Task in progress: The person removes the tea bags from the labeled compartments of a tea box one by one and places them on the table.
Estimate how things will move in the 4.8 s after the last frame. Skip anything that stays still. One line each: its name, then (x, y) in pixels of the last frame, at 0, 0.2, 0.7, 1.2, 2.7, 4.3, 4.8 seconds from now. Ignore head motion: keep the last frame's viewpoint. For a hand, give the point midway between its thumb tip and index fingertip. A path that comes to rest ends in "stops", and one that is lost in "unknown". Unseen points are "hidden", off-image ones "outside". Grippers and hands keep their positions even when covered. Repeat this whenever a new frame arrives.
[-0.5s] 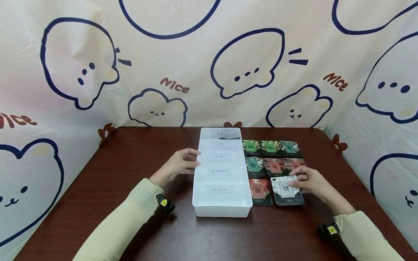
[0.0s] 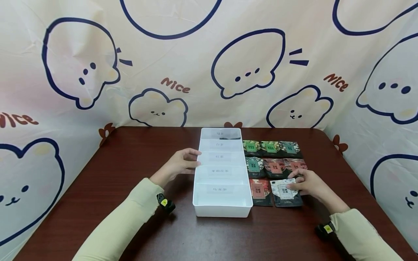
right hand: (283, 182) (282, 183) (282, 184) (281, 185) (252, 132) (232, 141) (236, 135)

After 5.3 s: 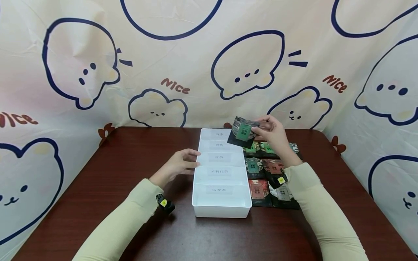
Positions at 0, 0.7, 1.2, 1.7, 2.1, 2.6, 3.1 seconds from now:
dark tea bag with green label: (244, 132) (282, 148) (308, 173) (314, 191) (313, 193) (311, 195) hidden
right hand: (250, 125) (289, 140) (314, 164) (314, 179) (311, 183) (309, 185) unknown

